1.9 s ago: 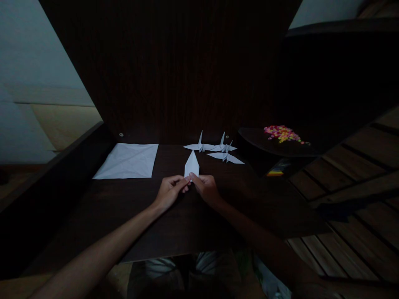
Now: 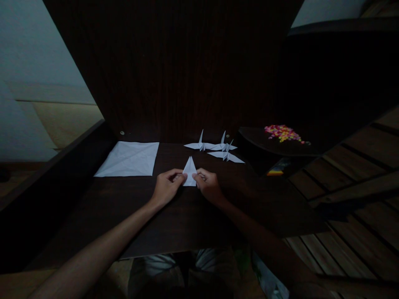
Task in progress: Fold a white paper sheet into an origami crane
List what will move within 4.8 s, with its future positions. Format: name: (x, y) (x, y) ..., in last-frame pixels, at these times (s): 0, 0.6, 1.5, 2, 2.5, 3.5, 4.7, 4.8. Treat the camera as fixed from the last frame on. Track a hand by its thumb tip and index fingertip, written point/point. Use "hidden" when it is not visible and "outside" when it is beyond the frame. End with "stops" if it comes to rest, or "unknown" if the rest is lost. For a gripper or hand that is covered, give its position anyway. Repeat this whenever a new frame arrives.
left hand: (186, 175)/(186, 176) (186, 174)/(186, 176) (186, 174)/(185, 174) (187, 174)/(184, 174) (186, 173)/(186, 175) (185, 173)/(187, 177) (185, 176)/(185, 168) (186, 179)/(189, 172)

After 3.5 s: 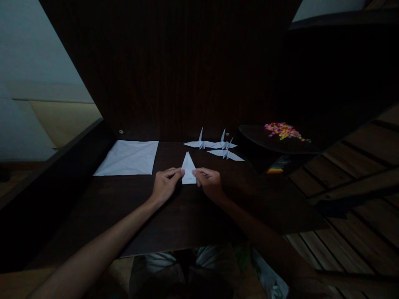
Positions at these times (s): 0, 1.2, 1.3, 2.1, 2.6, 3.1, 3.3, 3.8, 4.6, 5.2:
left hand: (185, 172)/(187, 175) (184, 174)/(184, 166) (185, 177)/(188, 170) (180, 178)/(184, 178) (180, 178)/(184, 178) (186, 172)/(184, 172) (185, 171)/(184, 172) (182, 172)/(184, 170) (183, 170)/(185, 168) (186, 170)/(186, 169)

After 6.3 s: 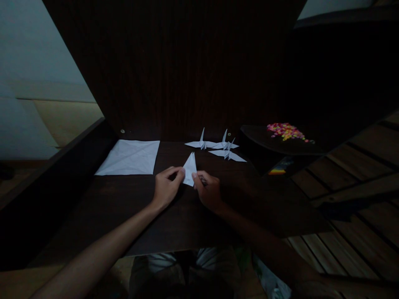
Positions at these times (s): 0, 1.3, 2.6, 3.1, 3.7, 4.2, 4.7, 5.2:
partly folded white origami paper: (190, 170) (194, 163) (193, 162) (193, 166) (193, 170) (193, 170) (191, 168) (190, 168)
left hand: (184, 170)/(186, 172) (192, 180)/(193, 169) (189, 176)/(193, 172) (188, 177)/(193, 170) (188, 178)/(196, 173) (189, 177)/(193, 176) (185, 172)/(186, 173) (186, 171)/(186, 173)
right hand: (194, 175)/(192, 181) (191, 173)/(190, 172) (192, 173)/(191, 174) (191, 174)/(191, 176) (192, 174)/(190, 175) (193, 174)/(192, 174) (193, 173)/(196, 173) (194, 172)/(195, 177)

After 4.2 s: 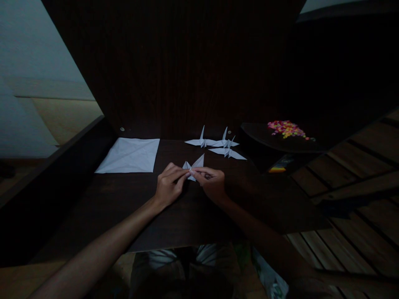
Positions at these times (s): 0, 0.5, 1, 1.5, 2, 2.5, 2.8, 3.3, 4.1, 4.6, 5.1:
left hand: (189, 175)/(193, 174) (184, 170)/(186, 170) (186, 169)/(186, 171) (185, 169)/(188, 172) (185, 169)/(187, 173) (185, 168)/(186, 170) (184, 168)/(184, 173) (185, 168)/(183, 169) (185, 169)/(184, 168) (186, 171)/(184, 172) (189, 174)/(183, 176)

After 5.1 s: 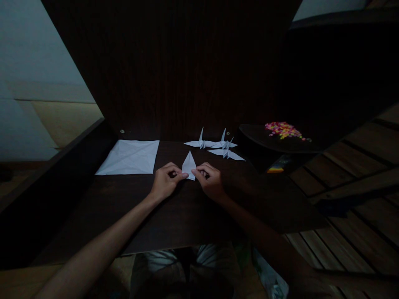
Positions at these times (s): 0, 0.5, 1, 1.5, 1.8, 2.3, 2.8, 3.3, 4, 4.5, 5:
partly folded white origami paper: (189, 166) (187, 163) (190, 162) (189, 163) (189, 164) (189, 167) (189, 168) (189, 170) (188, 171) (187, 175) (186, 177)
left hand: (188, 175)/(183, 177) (187, 173)/(182, 175) (187, 171)/(183, 173) (187, 169)/(186, 170) (185, 169)/(186, 170) (186, 171)/(187, 170) (186, 170)/(187, 171) (187, 172)/(185, 171) (187, 172)/(184, 172) (186, 171)/(185, 164) (185, 170)/(183, 163)
right hand: (194, 170)/(195, 174) (193, 169)/(196, 166) (194, 168)/(197, 163) (193, 170)/(196, 163) (193, 170)/(194, 166) (195, 169)/(194, 168) (196, 169)/(193, 170) (194, 170)/(194, 171) (193, 171)/(193, 173) (192, 172)/(191, 174) (190, 175)/(190, 177)

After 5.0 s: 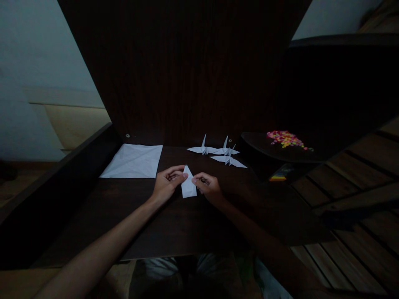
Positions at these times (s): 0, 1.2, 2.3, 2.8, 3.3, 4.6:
partly folded white origami paper: (188, 183) (195, 171) (195, 167) (193, 167) stops
left hand: (188, 176)/(186, 168) (192, 181)/(188, 173) (190, 180)/(190, 177) (187, 178)/(187, 175) (195, 186)/(193, 177) (191, 180)/(189, 175)
right hand: (193, 181)/(193, 182) (201, 172)/(200, 162) (197, 179)/(196, 178) (195, 180)/(201, 165) (194, 180)/(196, 173) (194, 181)/(199, 170)

